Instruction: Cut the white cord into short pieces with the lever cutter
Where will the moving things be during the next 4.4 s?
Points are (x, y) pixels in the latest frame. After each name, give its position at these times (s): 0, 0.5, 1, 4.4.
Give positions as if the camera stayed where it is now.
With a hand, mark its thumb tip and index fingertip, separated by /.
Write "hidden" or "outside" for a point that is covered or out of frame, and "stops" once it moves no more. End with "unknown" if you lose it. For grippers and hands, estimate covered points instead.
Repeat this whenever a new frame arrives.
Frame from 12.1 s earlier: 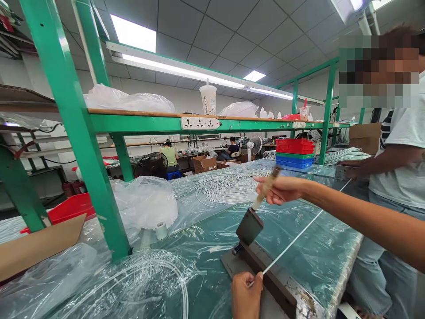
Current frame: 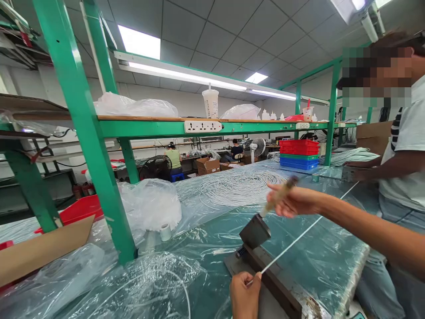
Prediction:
white cord: (269, 266) (261, 270) (233, 255) (249, 279)
cutter lever with wooden handle: (263, 214) (294, 262) (292, 257) (232, 203)
left hand: (258, 270)/(255, 289) (258, 270)/(253, 288) (238, 261)/(242, 267) (204, 291)/(209, 279)
right hand: (268, 186)/(268, 202) (332, 304)/(325, 298) (333, 260)/(304, 257) (187, 308)/outside

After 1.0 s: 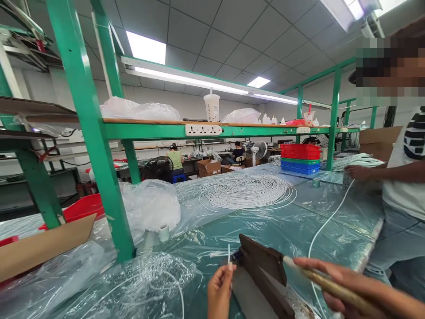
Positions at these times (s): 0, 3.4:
white cord: (229, 257) (243, 282)
cutter lever with wooden handle: (287, 261) (229, 206)
left hand: (233, 264)/(237, 270) (198, 291)/(204, 280)
right hand: (325, 266)/(298, 262) (182, 307)/outside

